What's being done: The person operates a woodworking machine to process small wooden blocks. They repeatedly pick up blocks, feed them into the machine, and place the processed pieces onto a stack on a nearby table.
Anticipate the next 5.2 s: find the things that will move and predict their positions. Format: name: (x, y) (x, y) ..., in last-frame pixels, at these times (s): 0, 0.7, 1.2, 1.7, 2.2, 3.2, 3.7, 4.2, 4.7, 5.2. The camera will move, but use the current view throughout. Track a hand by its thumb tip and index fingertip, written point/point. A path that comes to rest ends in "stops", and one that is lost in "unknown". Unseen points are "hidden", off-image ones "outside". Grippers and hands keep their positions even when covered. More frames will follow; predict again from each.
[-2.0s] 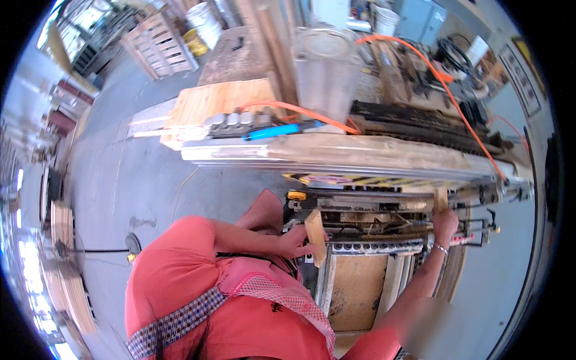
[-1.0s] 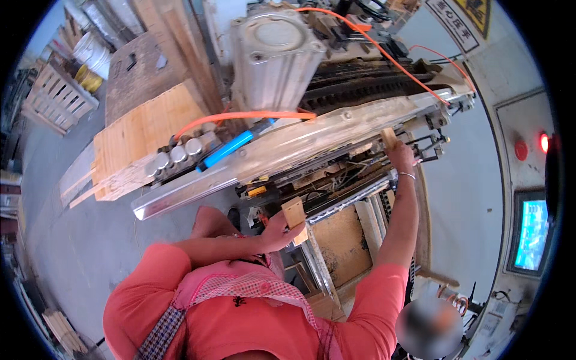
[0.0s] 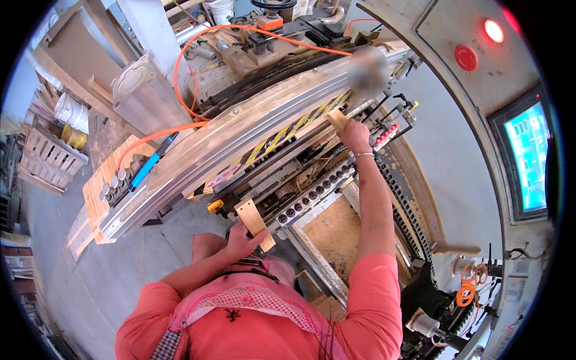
small drilled wooden block: (255, 224) (253, 224) (252, 225) (253, 224) (251, 223) (99, 237) (110, 207) hidden hidden hidden
small drilled wooden block: hidden hidden hidden hidden hidden hidden hidden hidden outside (396, 332)
left hand: (265, 233)/(261, 225) (262, 232)/(260, 224) (262, 233)/(260, 226) (263, 233)/(261, 224) (261, 233)/(259, 225) (99, 239)/(98, 236) (106, 210)/(108, 209) (107, 217)/(105, 210) (150, 247)/(151, 242) (170, 234)/(172, 228)
right hand: (340, 132)/(349, 130) (338, 134)/(349, 132) (349, 133)/(355, 131) (348, 131)/(352, 130) (343, 129)/(351, 128) (348, 134)/(359, 121) (336, 234)/(341, 231) (328, 284)/(336, 281) outside (379, 343)/(390, 347)

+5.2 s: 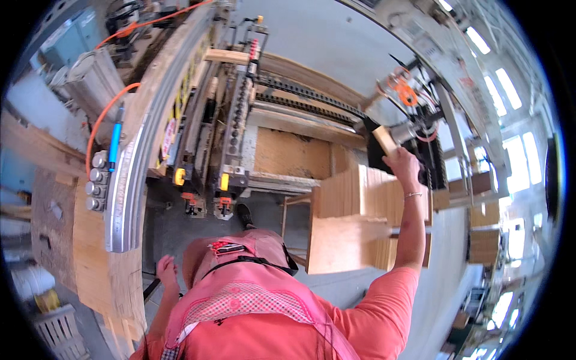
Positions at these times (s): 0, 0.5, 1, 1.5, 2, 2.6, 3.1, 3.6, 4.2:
small drilled wooden block: (227, 57) (227, 57) (220, 56) (228, 105) (219, 157) stops
small drilled wooden block: (386, 143) (241, 61) (224, 56) (228, 79) (220, 61) (217, 60) stops
left hand: (171, 262)/(167, 256) (202, 205)/(201, 200) (223, 153)/(221, 148) (231, 113)/(229, 110) (226, 166)/(224, 157) (226, 166)/(223, 156) (225, 165)/(223, 156) (226, 160)/(224, 152) (221, 160)/(222, 155)
right hand: (386, 160)/(396, 156) (255, 71)/(259, 64) (235, 65)/(238, 58) (247, 89)/(247, 81) (229, 69)/(233, 60) (227, 66)/(232, 61) (224, 66)/(228, 62) stops

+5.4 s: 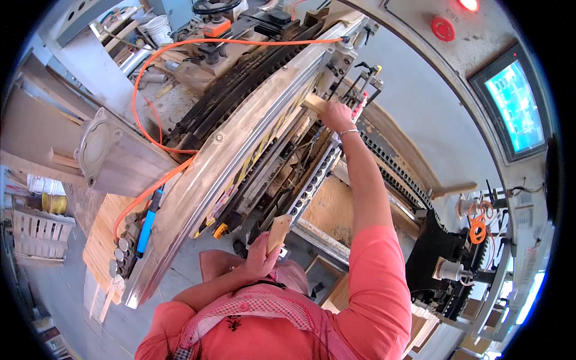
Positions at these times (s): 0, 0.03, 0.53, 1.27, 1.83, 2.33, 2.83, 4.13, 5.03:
small drilled wooden block: (277, 237) (278, 236) (270, 235) (271, 236) (269, 236) (270, 236) (270, 237) (222, 269) (113, 257)
small drilled wooden block: (317, 105) (318, 105) (316, 105) (317, 105) (313, 107) (313, 109) (312, 107) (316, 108) (323, 122)
left hand: (279, 248)/(279, 241) (279, 248)/(279, 241) (275, 249)/(269, 236) (276, 249)/(270, 236) (274, 250)/(269, 236) (275, 250)/(270, 236) (275, 250)/(269, 236) (234, 277)/(226, 266) (109, 260)/(111, 256)
right hand: (320, 116)/(329, 111) (320, 116)/(329, 111) (317, 115)/(326, 109) (318, 115)/(327, 109) (315, 119)/(326, 111) (319, 119)/(323, 115) (318, 117)/(321, 115) (319, 112)/(329, 104) (337, 234)/(339, 234)

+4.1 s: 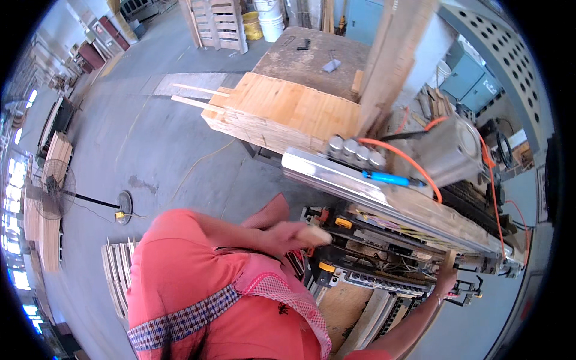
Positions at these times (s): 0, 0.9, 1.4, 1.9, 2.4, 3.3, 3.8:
small drilled wooden block: (311, 236) (248, 103) hidden hidden hidden hidden hidden
small drilled wooden block: (448, 264) (445, 275) (445, 275) (445, 275) (445, 275) (448, 271) (394, 283)
small drilled wooden block: hidden hidden hidden outside outside (449, 272) (419, 284)
left hand: (308, 249)/(314, 239) (243, 100)/(247, 101) (242, 84)/(244, 77) (264, 163)/(274, 159) (295, 232)/(303, 234) (349, 277)/(357, 272) (381, 292)/(388, 286)
right hand: (442, 266)/(449, 271) (353, 321)/(353, 323) outside outside outside (438, 284)/(444, 285) (404, 302)/(412, 298)

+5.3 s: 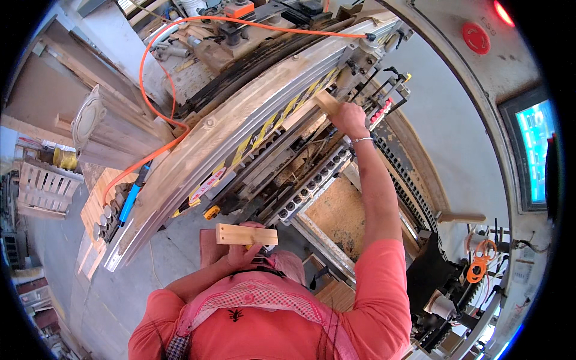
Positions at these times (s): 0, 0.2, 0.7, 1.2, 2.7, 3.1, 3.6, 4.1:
small drilled wooden block: (247, 235) (247, 235) (247, 235) (248, 233) (250, 233) (249, 233) (252, 223) (254, 225)
left hand: (260, 244)/(257, 229) (260, 244)/(258, 229) (261, 244)/(258, 228) (262, 244)/(261, 228) (268, 241)/(266, 230) (265, 239)/(266, 231) (256, 228)/(260, 225) (257, 229)/(260, 226)

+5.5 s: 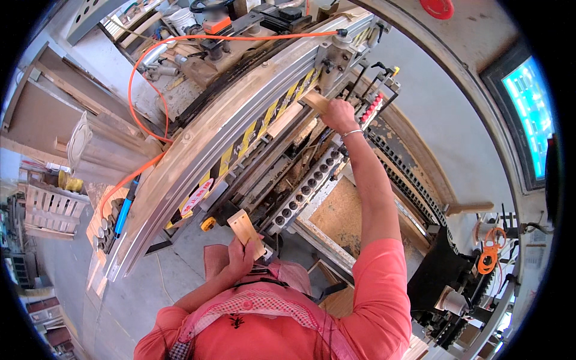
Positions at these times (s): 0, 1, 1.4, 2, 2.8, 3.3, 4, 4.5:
small drilled wooden block: (246, 234) (238, 246) (126, 286) (111, 239) (120, 238) (121, 239) (118, 241) (114, 242)
small drilled wooden block: (318, 103) (318, 106) (322, 109) (330, 121) hidden hidden hidden hidden
left hand: (252, 240)/(257, 238) (244, 256)/(245, 248) (131, 288)/(132, 283) (109, 240)/(112, 239) (102, 225)/(105, 223) (106, 221)/(112, 226) (97, 227)/(103, 225) (97, 217)/(102, 220)
right hand: (324, 116)/(333, 112) (327, 110)/(337, 108) (328, 107)/(339, 95) (336, 203)/(341, 201) (138, 283)/(137, 278) (135, 267)/(138, 266) (150, 274)/(153, 272) (128, 263)/(130, 262)

